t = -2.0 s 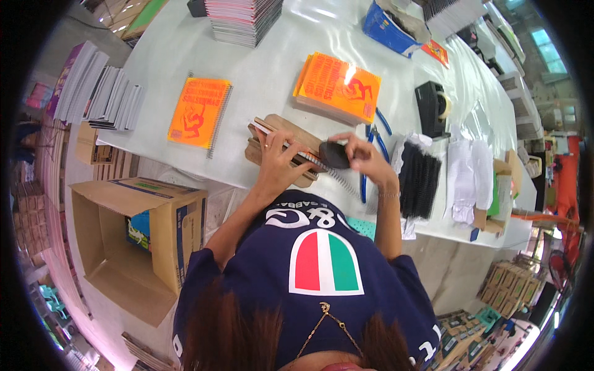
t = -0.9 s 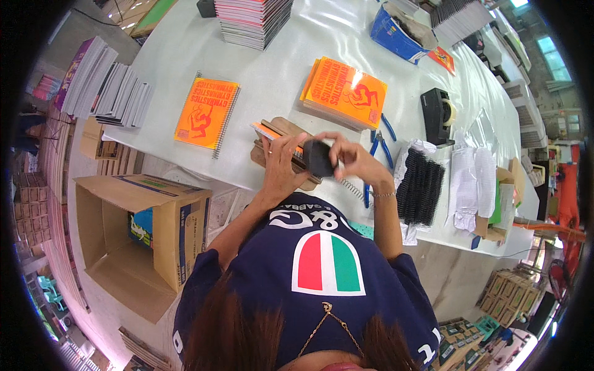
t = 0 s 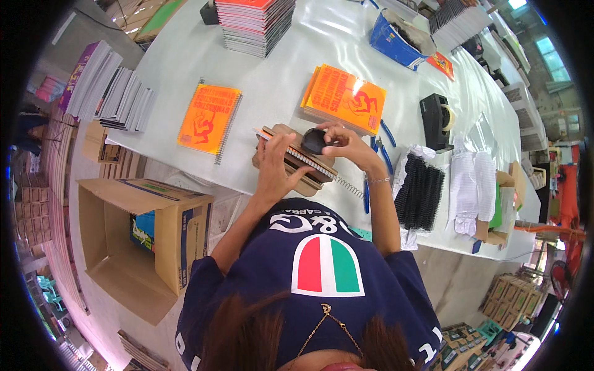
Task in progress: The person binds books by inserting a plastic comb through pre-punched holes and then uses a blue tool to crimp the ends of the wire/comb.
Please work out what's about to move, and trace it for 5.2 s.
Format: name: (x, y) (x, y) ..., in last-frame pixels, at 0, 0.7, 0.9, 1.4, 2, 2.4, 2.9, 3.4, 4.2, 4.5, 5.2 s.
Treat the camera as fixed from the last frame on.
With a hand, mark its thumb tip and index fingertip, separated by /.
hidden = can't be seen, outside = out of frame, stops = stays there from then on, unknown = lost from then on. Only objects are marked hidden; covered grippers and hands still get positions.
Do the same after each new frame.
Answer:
black rubber pad: (315, 141) (304, 149) (299, 136) (296, 126) (279, 121) (279, 122) (287, 139) stops
orange gymnastics notebook: (297, 155) (292, 151) (293, 150) (293, 149) (293, 148) (295, 148) (320, 153) (320, 152) (320, 152) (320, 152) (206, 102)
slotted wooden stand: (291, 162) (291, 162) (291, 162) (291, 162) (291, 162) (291, 162) (316, 165) stops
blue-handled pliers: (368, 190) hidden hidden hidden hidden hidden (370, 185) (297, 176) (292, 186) (328, 177) (369, 185)
black spiral binding coil: (325, 171) (322, 167) (313, 159) (308, 155) (303, 151) (301, 148) (322, 148) (322, 148) (322, 147) (321, 147) (181, 89)
left hand: (309, 168)/(290, 133) (285, 147)/(267, 122) (282, 146)/(267, 123) (274, 140)/(268, 123) (269, 136)/(267, 116) (270, 136)/(266, 114) (290, 158)/(285, 151) (286, 158)/(288, 146) (283, 160)/(288, 147) (284, 156)/(287, 144) (170, 121)/(170, 117)
right hand: (323, 154)/(329, 147) (317, 154)/(319, 146) (308, 150)/(314, 142) (303, 134)/(308, 132) (284, 134)/(292, 128) (286, 131)/(291, 125) (361, 196)/(377, 181) (299, 189)/(308, 161) (289, 189)/(294, 167) (327, 187)/(333, 170) (364, 192)/(372, 180)

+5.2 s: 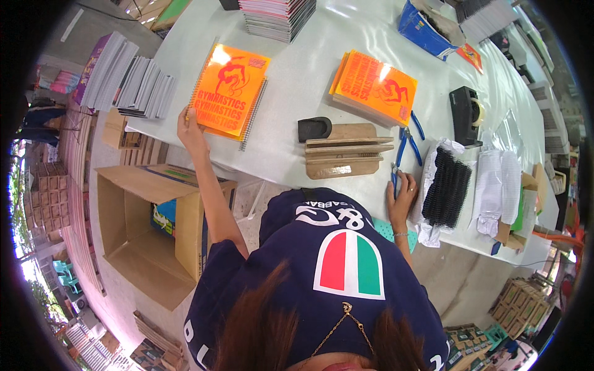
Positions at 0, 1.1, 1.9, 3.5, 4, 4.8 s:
orange gymnastics notebook: (229, 89) (232, 103) stops
orange gymnastics notebook: (376, 86) (379, 86) (402, 90) (409, 144) (337, 143) (329, 140)
slotted wooden stand: (343, 151) (343, 151) (343, 151) (343, 151) (338, 155) (328, 152)
black spiral binding coil: (201, 77) (211, 94) stops
left hand: (191, 109)/(192, 105) (200, 122)/(200, 118) (200, 121)/(196, 118) (216, 135)/(204, 129) (309, 153)/(306, 134) (301, 90)/(315, 93)
right hand: (391, 184)/(400, 173) (408, 105)/(414, 101) (426, 114)/(433, 109) (425, 146)/(432, 144) (397, 167)/(397, 142) (428, 170)/(437, 164)

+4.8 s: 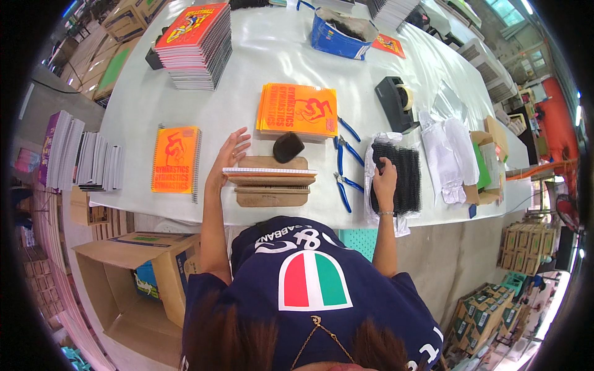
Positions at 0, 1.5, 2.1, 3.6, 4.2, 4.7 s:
black rubber pad: (288, 147) (288, 147) (288, 147) (309, 157) (313, 174) (320, 178)
slotted wooden stand: (272, 183) (259, 179) (259, 179) (258, 184) stops
black spiral binding coil: hidden (344, 167) (336, 175) (331, 193) (329, 193) (322, 192)
left hand: (231, 133)/(246, 131) (315, 180)/(301, 165) (310, 176)/(304, 170) (309, 191)/(307, 181) (309, 192)/(306, 181) (295, 184)/(286, 172)
right hand: (375, 168)/(382, 159) (336, 167)/(333, 162) (322, 178)/(319, 171) (310, 159)/(321, 147) (316, 195)/(310, 170) (326, 188)/(315, 173)

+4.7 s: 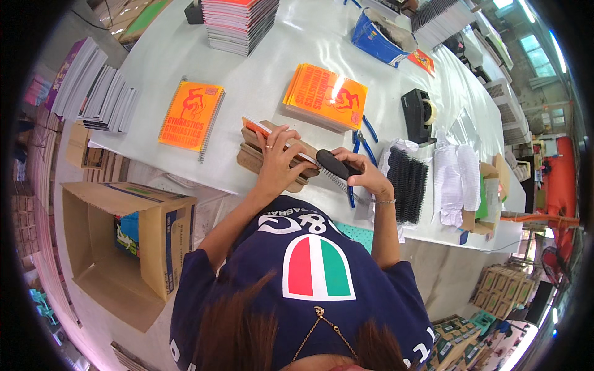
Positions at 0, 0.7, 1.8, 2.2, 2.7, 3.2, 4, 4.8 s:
black rubber pad: (336, 165) (336, 158) (317, 156) (310, 143) (305, 154) (292, 158) (288, 129) (276, 115)
black spiral binding coil: (334, 180) (330, 185) (324, 181) (320, 174) (320, 176) (319, 176) (310, 160) (294, 148)
left hand: (309, 165)/(303, 151) (301, 164)/(295, 146) (299, 164)/(299, 135) (300, 165)/(299, 131) (297, 166)/(295, 126) (294, 166)/(287, 123) (272, 136)/(249, 99) (262, 126)/(259, 110)
right hand: (340, 176)/(331, 160) (350, 170)/(330, 158) (340, 178)/(321, 161) (315, 158)/(320, 147) (320, 165)/(317, 155) (308, 174)/(309, 157) (296, 146)/(303, 140) (280, 127)/(287, 125)

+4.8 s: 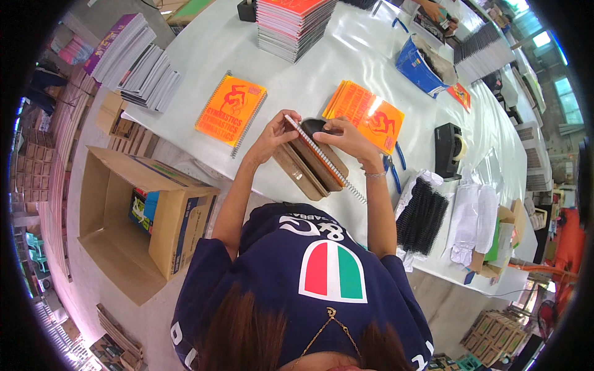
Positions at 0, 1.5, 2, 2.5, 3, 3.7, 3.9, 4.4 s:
black rubber pad: (315, 127) (368, 159) stops
orange gymnastics notebook: (316, 151) (333, 160) (337, 164) (337, 163) (337, 164) (250, 107) (228, 100) (236, 111)
slotted wooden stand: (308, 163) (328, 173) stops
blue-handled pliers: hidden (376, 200) (356, 188) (305, 177) (330, 187) (375, 201) stops
black spiral binding coil: (326, 161) (334, 157) (339, 161) (340, 160) (339, 161) (271, 95) (252, 106) (250, 124)
left hand: (299, 134)/(299, 118) (307, 159)/(301, 151) (307, 162)/(307, 154) (300, 161)/(306, 150) (303, 161)/(305, 147) (237, 67)/(246, 62) (250, 73)/(255, 71) (228, 107)/(223, 91)
right hand: (317, 139)/(323, 138) (368, 191)/(384, 178) (347, 195)/(366, 182) (302, 190)/(316, 171) (326, 195)/(333, 180) (370, 204)/(381, 195) stops

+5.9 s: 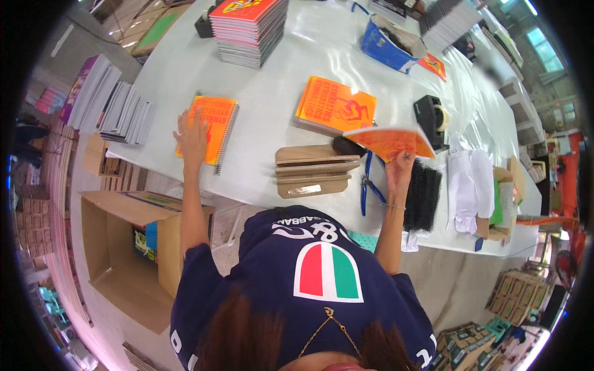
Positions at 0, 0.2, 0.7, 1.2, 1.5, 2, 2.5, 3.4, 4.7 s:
orange gymnastics notebook: (390, 143) (380, 159) (309, 160) (301, 152) stops
slotted wooden stand: (313, 172) (313, 172) (303, 172) (296, 162) stops
black spiral binding coil: hidden hidden hidden hidden hidden (397, 186) (378, 187) (368, 179) (359, 190)
left hand: (204, 123)/(197, 108) (222, 131)/(215, 114) (281, 166)/(277, 141) (279, 146)/(259, 121) (329, 175)/(325, 150) (343, 171)/(334, 160) (343, 172)/(335, 162) (341, 174)/(335, 165) (337, 181)/(339, 172)
right hand: (400, 149)/(408, 139) (393, 159)/(401, 154) (387, 170)/(388, 153) (400, 170)/(408, 164) (411, 170)/(413, 165) (390, 172)/(388, 168) (370, 175)/(368, 174) (359, 175)/(358, 166) (350, 179)/(349, 179)

